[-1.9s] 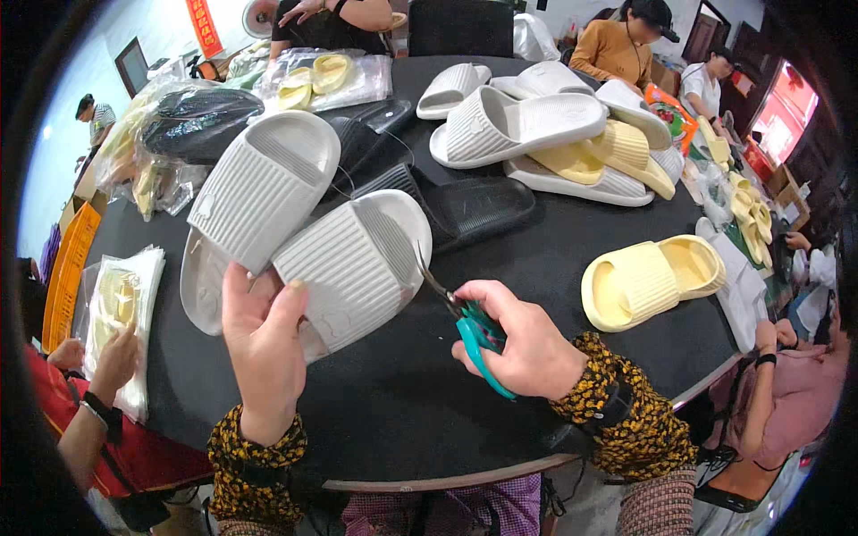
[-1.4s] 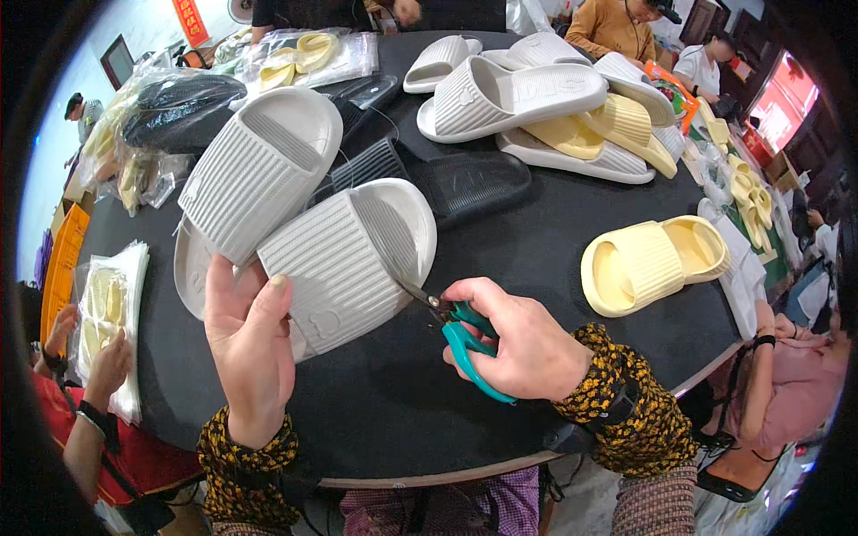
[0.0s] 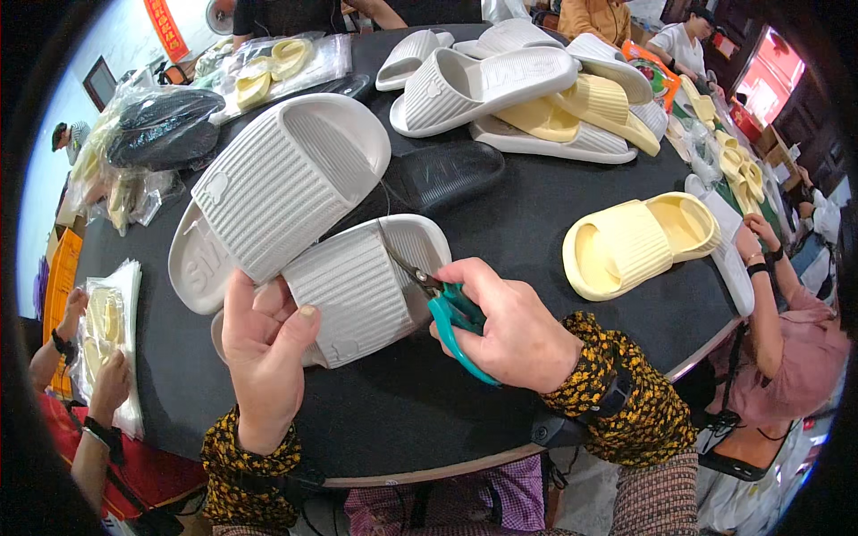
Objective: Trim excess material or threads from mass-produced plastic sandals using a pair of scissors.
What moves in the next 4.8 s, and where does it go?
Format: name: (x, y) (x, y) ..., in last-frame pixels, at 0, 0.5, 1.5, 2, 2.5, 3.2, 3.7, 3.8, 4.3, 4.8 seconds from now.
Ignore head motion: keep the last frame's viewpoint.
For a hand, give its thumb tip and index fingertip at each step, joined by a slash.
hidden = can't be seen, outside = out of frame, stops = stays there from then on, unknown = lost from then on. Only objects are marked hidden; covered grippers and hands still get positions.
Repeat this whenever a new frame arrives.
teal-handled scissors: (445, 300) (446, 295) (451, 295) (453, 288) (454, 283) (463, 281) stops
pair of light grey sandals: (311, 234) (319, 240) (322, 238) (324, 236) (328, 233) (337, 232) stops
left hand: (307, 309)/(268, 238) (315, 322)/(280, 244) (320, 331)/(296, 249) (321, 331)/(303, 250) (324, 334)/(311, 253) (325, 340)/(317, 269) (332, 337)/(321, 262) (330, 339)/(319, 265) (328, 331)/(319, 257) (327, 337)/(315, 258)
right hand: (443, 321)/(446, 278) (438, 325)/(444, 267) (444, 325)/(448, 267) (444, 321)/(450, 257) (444, 317)/(453, 250) (445, 322)/(459, 239) (449, 307)/(465, 231) (449, 305)/(465, 230) (450, 305)/(463, 231) (450, 310)/(460, 240)

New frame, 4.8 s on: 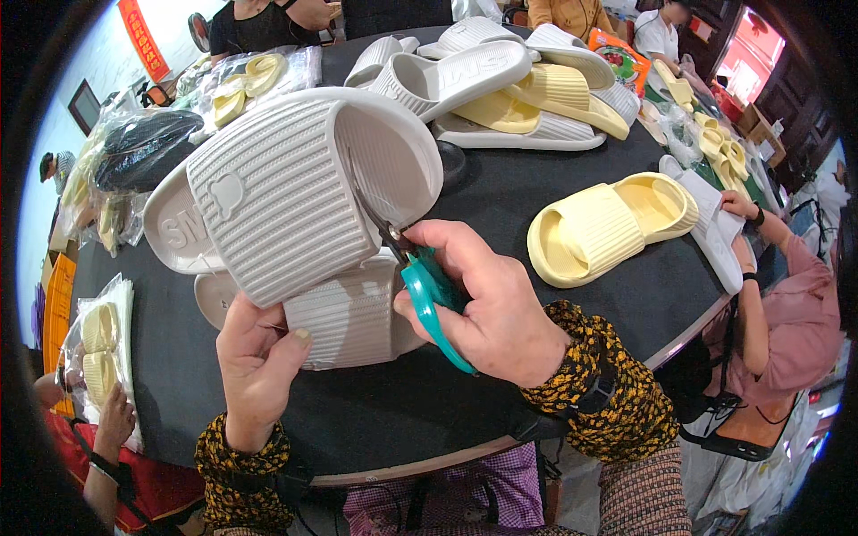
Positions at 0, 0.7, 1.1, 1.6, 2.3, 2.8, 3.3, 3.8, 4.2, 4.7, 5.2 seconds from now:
teal-handled scissors: (417, 268) (454, 221) (467, 212) (465, 213) (464, 214) (462, 216) (463, 223) (459, 223) (444, 247) stops
pair of light grey sandals: (300, 234) (327, 273) (324, 278) (316, 280) (317, 279) (327, 280) stops
left hand: (298, 336)/(282, 263) (313, 349)/(295, 280) (325, 347)/(308, 283) (325, 349)/(314, 281) (324, 343)/(309, 278) (329, 332)/(310, 276) (334, 322)/(315, 272) stops
right hand: (406, 303)/(412, 236) (453, 246)/(461, 186) (481, 236)/(480, 177) (474, 236)/(474, 179) (472, 239)/(473, 185) (471, 241)/(477, 186) (478, 244)/(477, 200) (468, 242)/(474, 205) (450, 269)/(447, 228) (452, 274)/(446, 233) (449, 268)/(445, 231)

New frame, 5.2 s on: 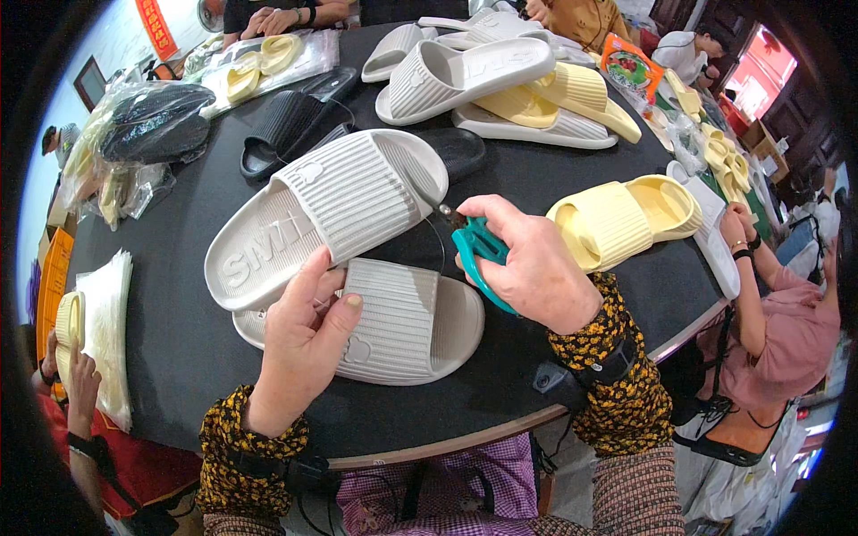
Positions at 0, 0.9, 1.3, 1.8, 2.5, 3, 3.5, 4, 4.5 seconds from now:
teal-handled scissors: (465, 232) (470, 220) (471, 233) (472, 186) (466, 180) hidden hidden hidden (467, 199)
pair of light grey sandals: (345, 260) (321, 233) (314, 224) (364, 290) (372, 294) (583, 138) (614, 155) stops
left hand: (352, 298)/(332, 242) (320, 300)/(282, 237) (319, 307)/(278, 238) (333, 307)/(328, 260) (325, 342)/(323, 275) (618, 90)/(607, 73) (641, 123)/(603, 107) (541, 236)/(537, 184) (293, 348)/(297, 328)
right hand: (469, 250)/(467, 214) (466, 242)/(468, 197) (470, 252)/(469, 204) (466, 199)/(481, 164) (460, 193)/(474, 167) (408, 207)/(408, 189) (401, 223)/(410, 220) (435, 219)/(439, 187) (469, 212)/(476, 183)

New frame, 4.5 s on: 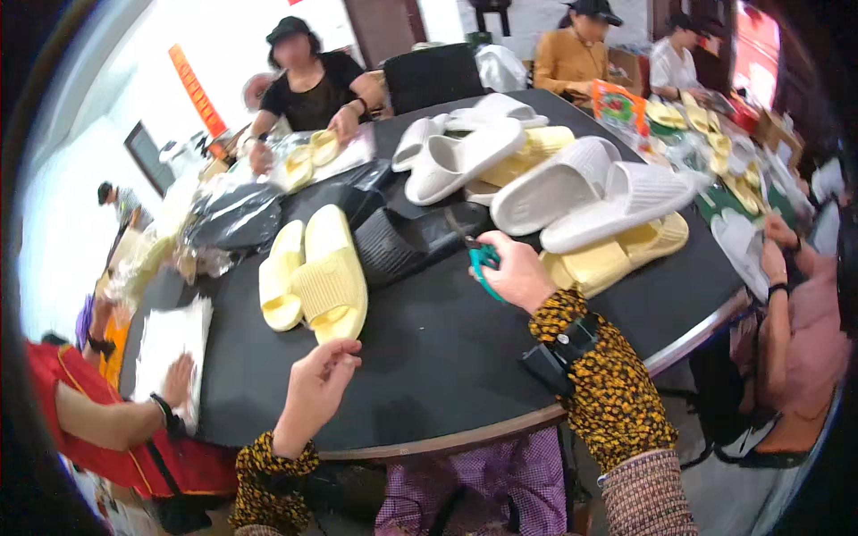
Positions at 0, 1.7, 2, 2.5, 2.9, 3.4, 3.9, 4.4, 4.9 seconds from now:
teal-handled scissors: (476, 252) (492, 233) (435, 338) (432, 349) (434, 334) (459, 289) (498, 255) (501, 252) (477, 262)
thin clear plastic thread: hidden (432, 350) (382, 319) (379, 318) (382, 316) (347, 319) (293, 420) hidden hidden
left hand: (349, 356)/(353, 344) (356, 300)/(365, 304) (356, 294)/(365, 304) (355, 294)/(365, 304) (357, 296)/(366, 305) (305, 277)/(318, 281) (231, 441)/(234, 436) (310, 491)/(309, 487) (296, 469)/(302, 466)
right hand: (477, 261)/(483, 240) (480, 246)/(480, 226) (441, 366)/(421, 348) (434, 362)/(421, 364) (432, 345)/(424, 348) (466, 293)/(444, 294) (496, 241)/(472, 243) (499, 239)/(474, 240) (476, 260)/(457, 261)

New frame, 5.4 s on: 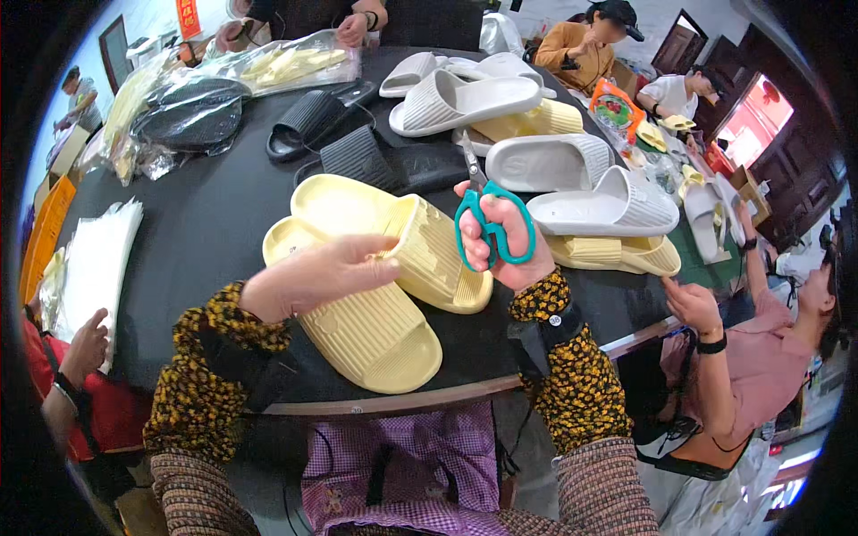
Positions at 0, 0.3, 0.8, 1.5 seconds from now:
teal-handled scissors: (485, 198) (495, 194) (441, 250) (422, 266)
pair of yellow sandals: (375, 275) (368, 276) (302, 194) (299, 179)
left hand: (393, 270)/(397, 258) (390, 286)/(394, 256) (315, 206)/(307, 168) (302, 230)/(273, 176)
right hand: (486, 197)/(459, 194) (499, 192)/(470, 188) (429, 274)/(427, 229) (420, 287)/(417, 245)

